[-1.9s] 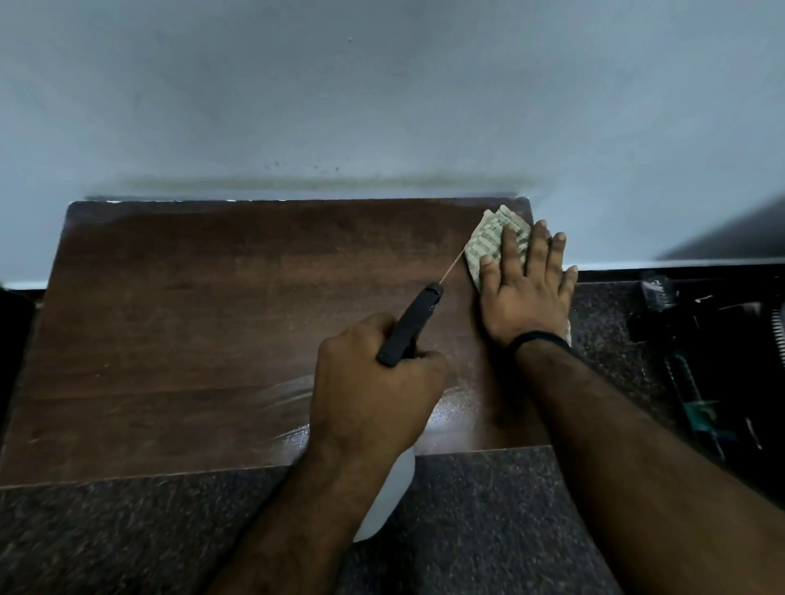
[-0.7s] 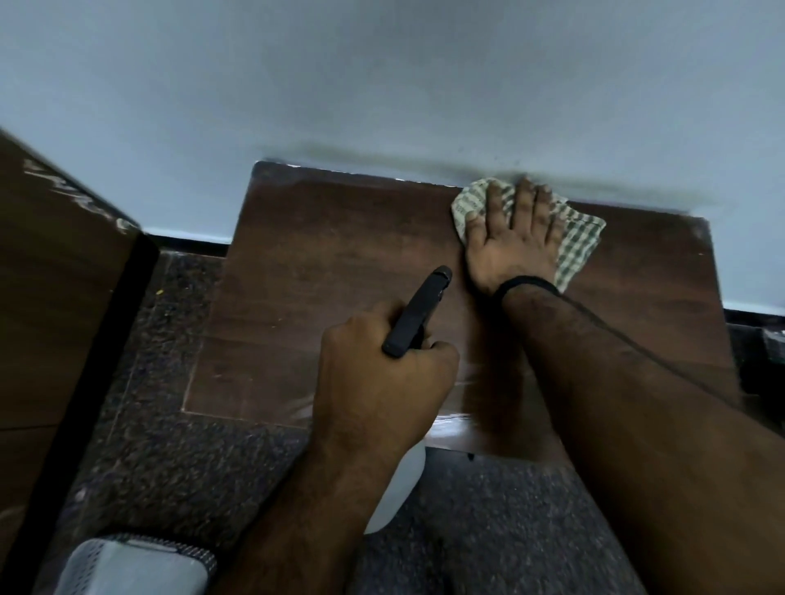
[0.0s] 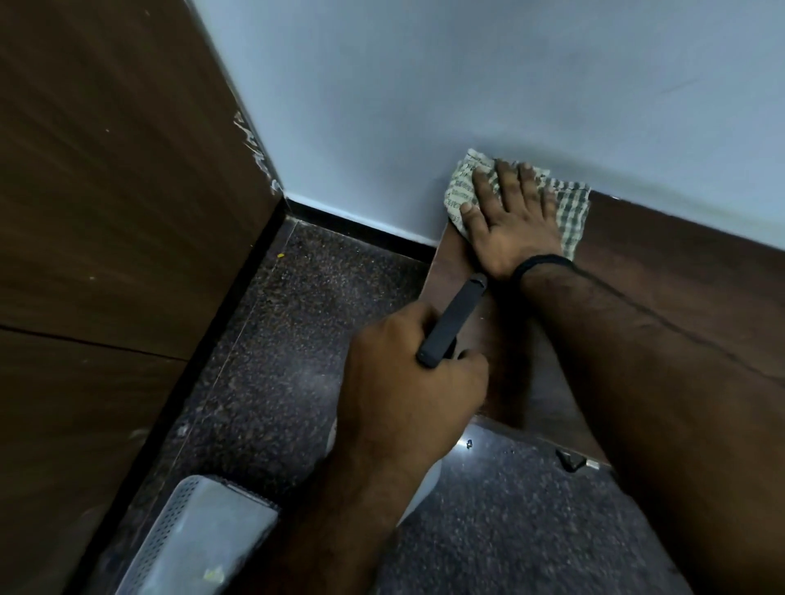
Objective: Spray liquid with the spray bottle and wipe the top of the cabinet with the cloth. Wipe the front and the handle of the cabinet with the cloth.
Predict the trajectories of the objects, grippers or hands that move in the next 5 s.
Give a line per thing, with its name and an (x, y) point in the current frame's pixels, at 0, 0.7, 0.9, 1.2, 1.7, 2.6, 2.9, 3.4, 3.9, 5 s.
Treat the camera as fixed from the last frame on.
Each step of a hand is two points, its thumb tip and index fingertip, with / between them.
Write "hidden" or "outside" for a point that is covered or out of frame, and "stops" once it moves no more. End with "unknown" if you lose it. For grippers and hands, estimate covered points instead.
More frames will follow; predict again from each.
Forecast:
white spray bottle with black trigger head: (442, 340) (438, 446) (508, 496) (637, 555) outside (755, 582) (738, 573) outside (577, 585) (459, 588)
green and white checked cloth: (515, 202) (466, 328) (493, 363) (603, 404) (780, 453) outside outside outside outside (683, 510)
left hand: (473, 342)/(457, 356) (477, 449)/(463, 467) (547, 500)/(533, 518) (678, 567)/(666, 577) outside (784, 588)/outside (775, 590)/(759, 589) outside (611, 588)/(599, 594) (487, 577)/(476, 593)
right hand: (470, 205)/(481, 168) (419, 357)/(412, 304) (451, 408)/(438, 350) (559, 445)/(545, 385) (723, 474)/(714, 415) outside outside outside (716, 509)/(758, 498) (643, 491)/(656, 471)

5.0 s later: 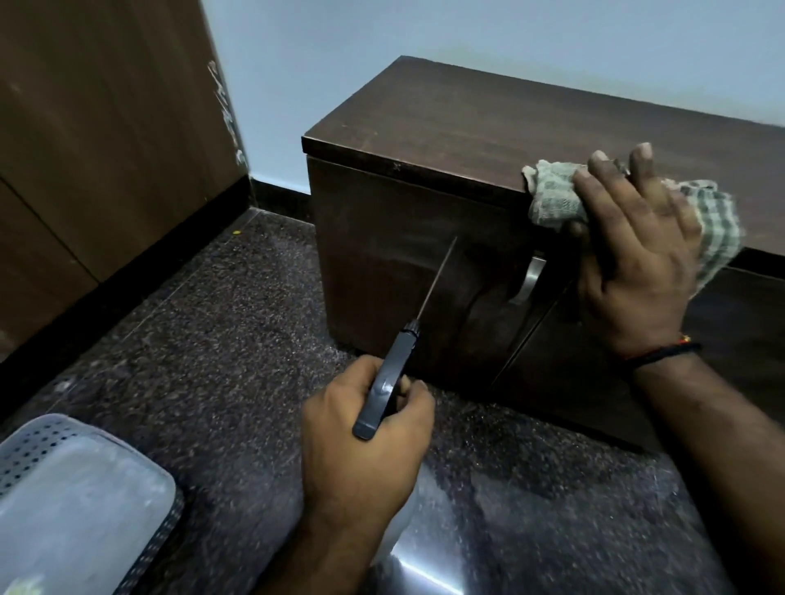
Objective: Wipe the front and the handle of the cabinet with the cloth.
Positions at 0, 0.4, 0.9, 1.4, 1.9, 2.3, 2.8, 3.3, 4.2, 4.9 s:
white spray bottle with black trigger head: (378, 401) (469, 421) (543, 433) (505, 437) (415, 399) (365, 384) (414, 377) (435, 368) (473, 350) (465, 357)
green and white checked cloth: (633, 215) (761, 236) outside (768, 266) (504, 248) (391, 288) (497, 224) (533, 311) (524, 279) (518, 352)
left hand: (418, 378)/(402, 409) (508, 406)/(487, 431) (577, 426)/(558, 452) (542, 420)/(531, 450) (450, 382)/(441, 394) (403, 365)/(393, 370) (450, 356)/(440, 354) (472, 349)/(463, 346) (509, 337)/(498, 342) (503, 349)/(498, 351)
right hand: (586, 216)/(589, 173) (729, 248)/(736, 202) outside (716, 310)/(721, 268) (479, 289)/(448, 238) (390, 322)/(375, 292) (502, 280)/(452, 230) (517, 354)/(499, 310) (507, 336)/(491, 298) (490, 377)/(477, 353)

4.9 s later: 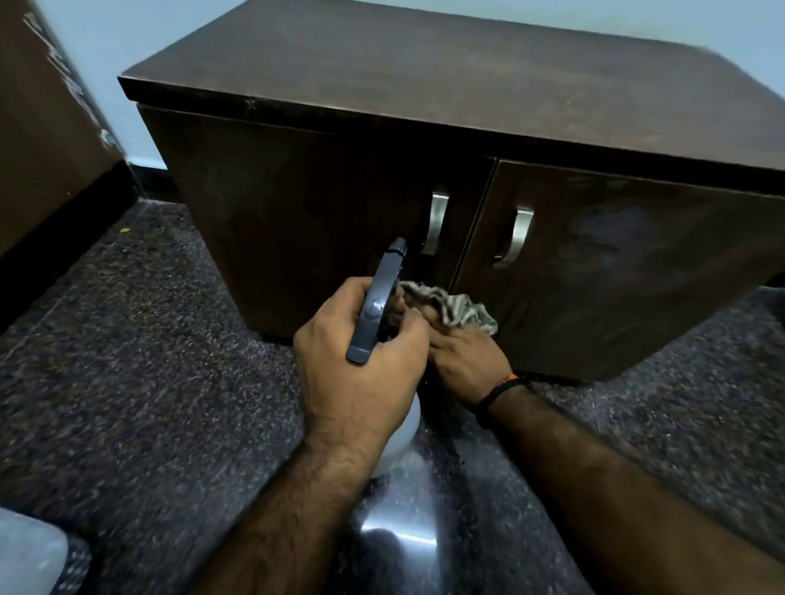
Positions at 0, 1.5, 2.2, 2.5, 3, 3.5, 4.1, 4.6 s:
white spray bottle with black trigger head: (370, 321) (386, 311) (465, 301) (466, 308) (531, 308) (532, 311) (508, 319) (454, 357)
green and white checked cloth: (446, 309) (442, 178) (592, 210) (569, 202) (711, 238) (633, 229) (642, 227) (546, 259)
left hand: (412, 304)/(406, 308) (445, 284)/(431, 288) (517, 283)/(508, 287) (517, 290)/(505, 292) (581, 294)/(568, 296) (578, 296)/(570, 301) (549, 313)/(539, 314) (494, 354)/(488, 356)
right hand: (422, 340)/(406, 318) (447, 238)/(430, 207) (539, 271)/(542, 201) (508, 263)/(498, 209) (591, 251)/(658, 207) (562, 265)/(573, 214) (556, 249)/(586, 200) (493, 289)/(501, 245)

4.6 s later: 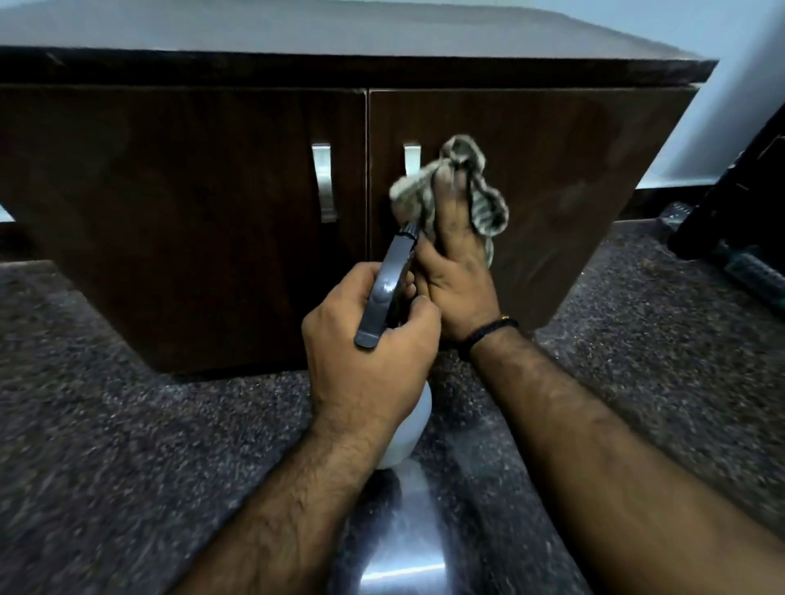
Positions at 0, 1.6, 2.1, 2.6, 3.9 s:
white spray bottle with black trigger head: (379, 307) (402, 324) (366, 326) (292, 333) (41, 345)
green and white checked cloth: (451, 196) (575, 241) (512, 190) (412, 110) (112, 132)
left hand: (419, 291)/(414, 296) (438, 314)/(431, 313) (399, 310)/(392, 310) (327, 313)/(324, 313) (101, 313)/(103, 305)
right hand: (409, 243)/(405, 194) (531, 239)/(580, 214) unknown

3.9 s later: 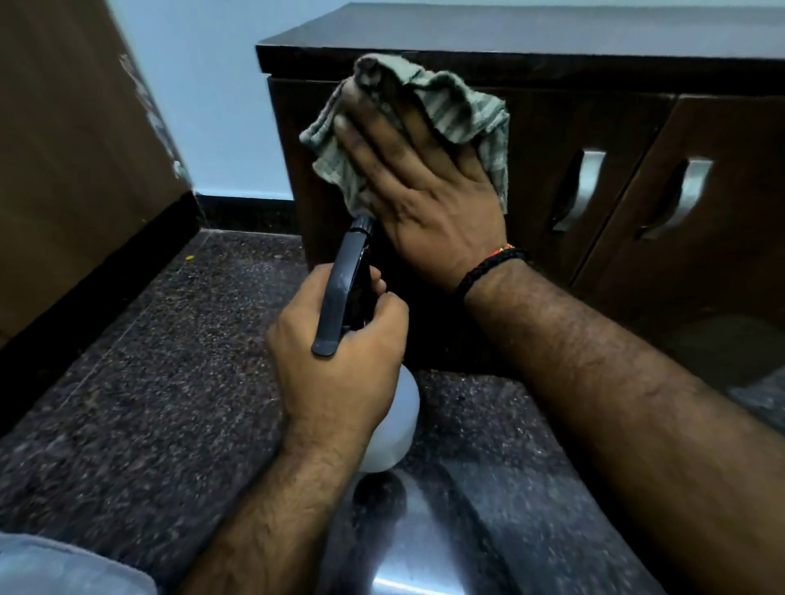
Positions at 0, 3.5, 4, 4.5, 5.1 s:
white spray bottle with black trigger head: (336, 309) hidden outside outside (671, 250)
green and white checked cloth: (411, 129) hidden outside outside outside

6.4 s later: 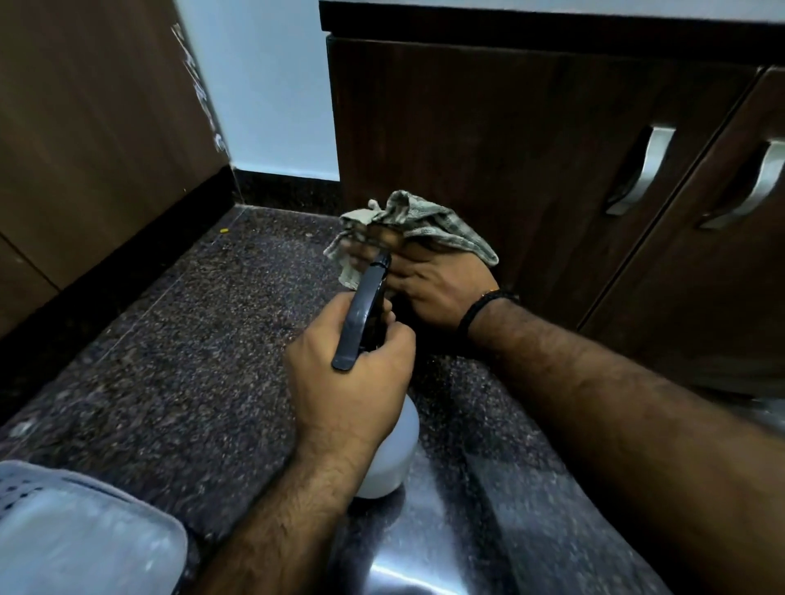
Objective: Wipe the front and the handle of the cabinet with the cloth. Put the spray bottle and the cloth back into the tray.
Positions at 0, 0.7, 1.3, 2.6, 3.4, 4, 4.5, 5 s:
white spray bottle with black trigger head: (356, 329) (547, 286) (625, 281) hidden hidden hidden outside outside
green and white checked cloth: (407, 233) (612, 90) (638, 170) hidden hidden hidden outside outside
left hand: (396, 314)/(389, 325) (610, 277)/(596, 278) (675, 271)/(681, 281) unknown
right hand: (403, 284)/(370, 262) (586, 166)/(565, 89) (632, 223)/(617, 204) unknown

